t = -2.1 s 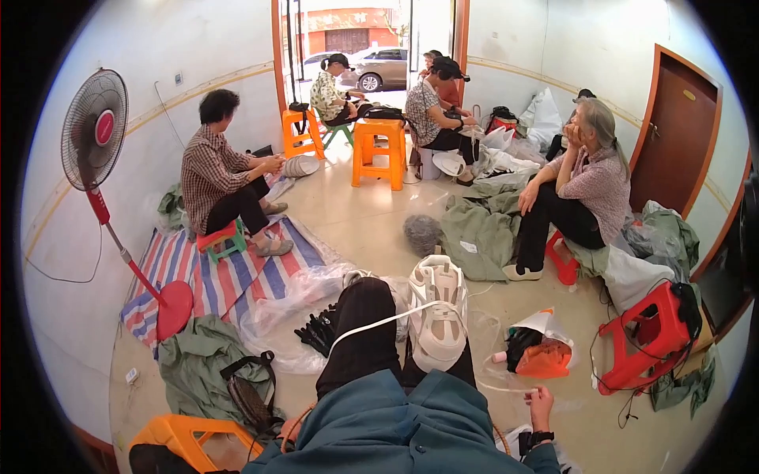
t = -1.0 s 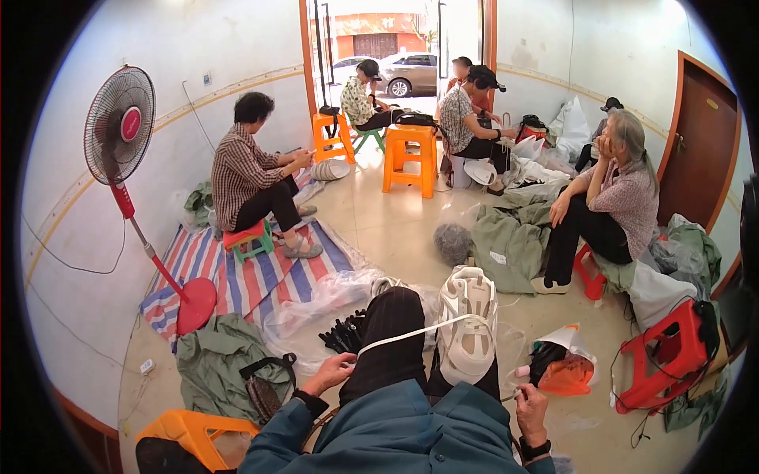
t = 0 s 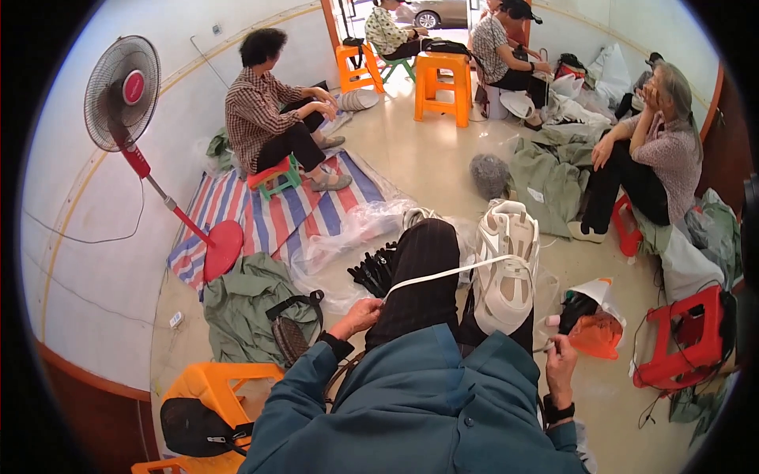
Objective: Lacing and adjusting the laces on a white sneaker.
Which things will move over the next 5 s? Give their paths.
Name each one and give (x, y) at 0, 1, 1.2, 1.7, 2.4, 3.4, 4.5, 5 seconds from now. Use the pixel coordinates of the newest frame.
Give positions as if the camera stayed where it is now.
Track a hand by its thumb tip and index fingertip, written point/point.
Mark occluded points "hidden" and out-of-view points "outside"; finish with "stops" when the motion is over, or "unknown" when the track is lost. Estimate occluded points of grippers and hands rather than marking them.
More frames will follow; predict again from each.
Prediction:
white shoelace: (480, 264) (485, 257) (484, 256) (484, 261) (488, 263) (506, 261) (501, 265) (498, 265)
left hand: (379, 311)/(383, 307) (312, 343)/(317, 349) (312, 347)/(315, 353) (312, 344)/(313, 348) (410, 251)/(415, 247) (486, 249)/(490, 245) (485, 251)/(480, 249) (483, 249)/(482, 249)
right hand: (553, 342)/(552, 339) (539, 259)/(539, 251) (538, 258)/(537, 251) (538, 259)/(538, 253) (537, 259)/(537, 260) (529, 255)/(529, 258) (525, 258)/(527, 258) (523, 260)/(525, 255)

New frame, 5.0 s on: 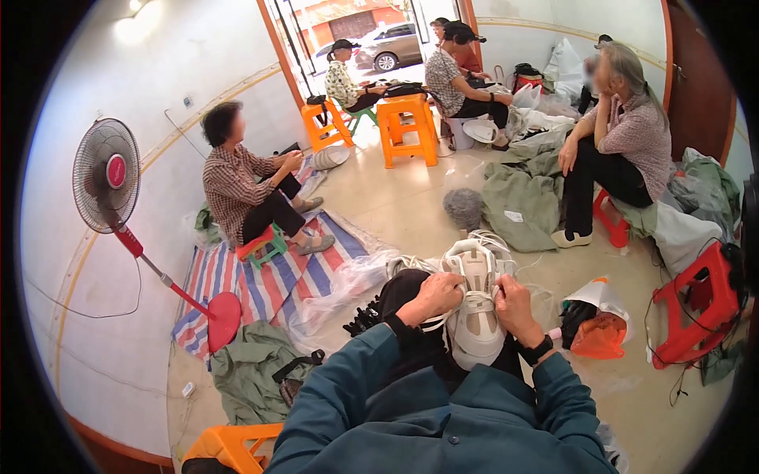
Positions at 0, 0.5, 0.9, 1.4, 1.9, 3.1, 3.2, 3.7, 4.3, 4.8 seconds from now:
white shoelace: (474, 301) (472, 303) (470, 304) (469, 307) (468, 310) (465, 312) (464, 311) (469, 308) (459, 305) (440, 318)
left hand: (456, 290)/(456, 288) (445, 294)/(445, 290) (459, 288)/(461, 276) (448, 302)/(455, 297) (449, 300)/(456, 301) (460, 301)/(460, 301) (460, 299)/(459, 299) (472, 323)/(470, 317) (505, 415)/(512, 405) (530, 451)/(535, 437)
right hand: (498, 290)/(498, 285) (505, 293)/(502, 286) (479, 272)/(479, 266) (492, 295)/(490, 292) (497, 295)/(491, 297) (486, 294)/(489, 293) (481, 292)/(485, 291) (479, 295)/(482, 298) (369, 350)/(374, 344) (437, 311)/(433, 300)

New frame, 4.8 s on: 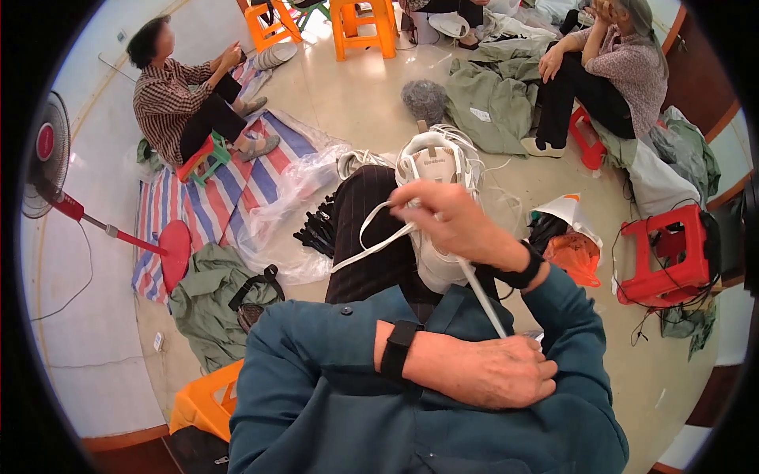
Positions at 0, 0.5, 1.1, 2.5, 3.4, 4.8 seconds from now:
white shoelace: (406, 230) (484, 227) (437, 203) (430, 202) (433, 204) (434, 208)
left hand: (517, 397)/(524, 381) (465, 207)/(480, 178) (411, 217)/(407, 213) (297, 294)/(302, 293) (378, 235)/(381, 236) (353, 270)/(358, 274)
right hand: (400, 219)/(394, 205) (465, 222)/(469, 214) (456, 202)/(457, 194) (454, 207)/(455, 196) (454, 209)/(453, 197) (459, 208)/(459, 185)

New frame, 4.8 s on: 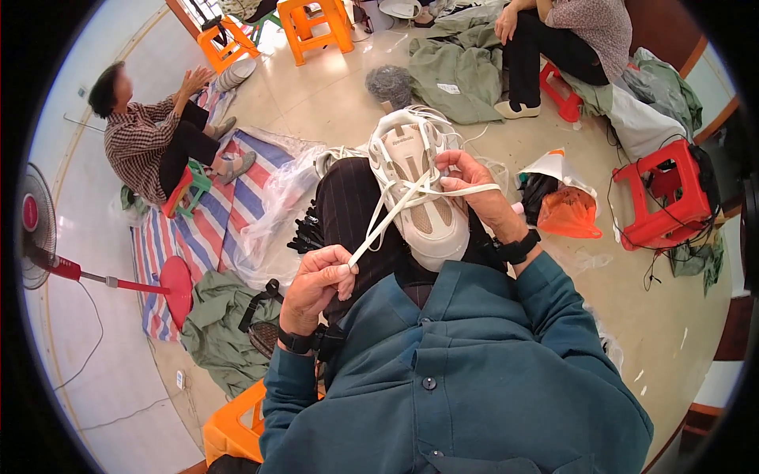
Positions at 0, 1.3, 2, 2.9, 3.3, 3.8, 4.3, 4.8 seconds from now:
left hand: (345, 266)/(351, 269) (333, 252)/(340, 255) (321, 193)/(326, 194) (313, 220)/(314, 220) (305, 236)/(306, 234) (349, 236)/(350, 222) (415, 202)/(411, 192) (390, 184)/(387, 184)
right hand: (443, 183)/(438, 160) (440, 171)/(443, 165) (440, 169)/(442, 168) (444, 164)/(442, 158) (444, 169)/(441, 162) (436, 188)/(428, 178) (442, 152)/(426, 164) (451, 147)/(440, 163)

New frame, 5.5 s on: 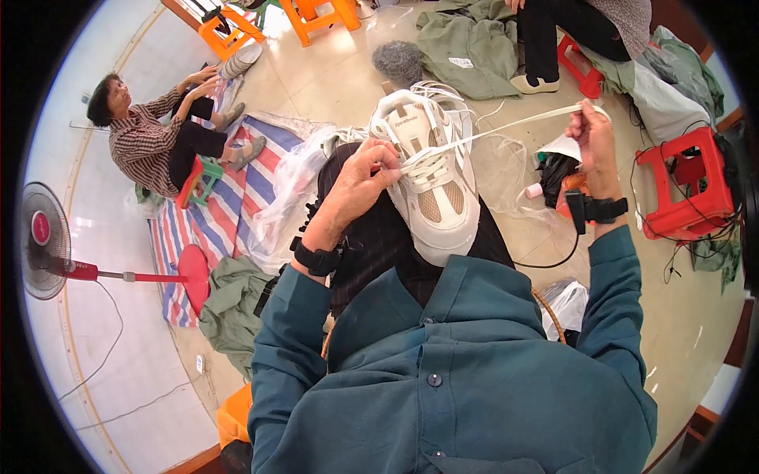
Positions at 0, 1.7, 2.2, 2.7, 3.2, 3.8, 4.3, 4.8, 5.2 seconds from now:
white sneaker: (426, 175) (430, 175) (428, 175) (430, 172) (432, 172) (435, 167) stops
left hand: (397, 175)/(394, 170) (375, 189)/(378, 183) (337, 222)/(342, 216) (327, 220)/(333, 216) stops
right hand: (585, 99)/(576, 111) (430, 104)/(423, 96) (420, 122)/(414, 104) (457, 173)/(452, 136) (463, 175)/(471, 167) (473, 171)/(479, 170) (489, 165)/(491, 165) (554, 143)/(551, 142) (552, 111)/(560, 93)

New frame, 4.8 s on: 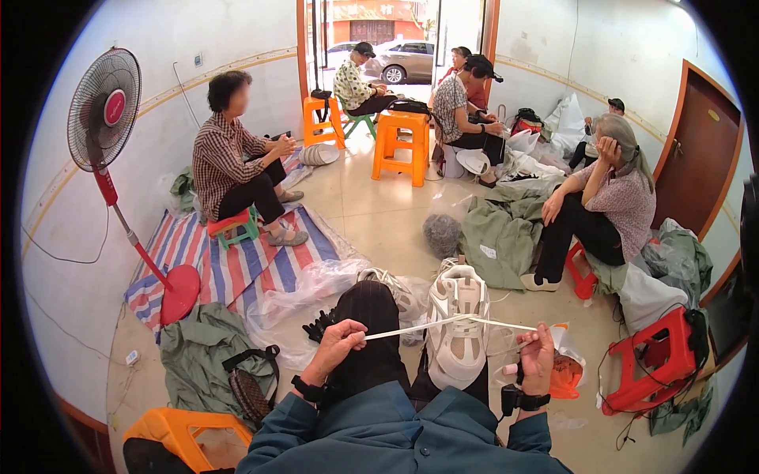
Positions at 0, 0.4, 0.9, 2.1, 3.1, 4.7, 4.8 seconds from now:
left hand: (362, 334)/(366, 330) (361, 329)/(364, 327) (358, 330)/(361, 328) (366, 347)/(366, 334) (332, 309)/(337, 305) (308, 400)/(307, 399) (307, 399)/(308, 398)
right hand: (540, 326)/(538, 326) (546, 304)/(555, 292) (483, 324)/(486, 317) (508, 307)/(505, 300) (538, 343)/(539, 347) (537, 444)/(536, 447) (533, 444)/(533, 447)

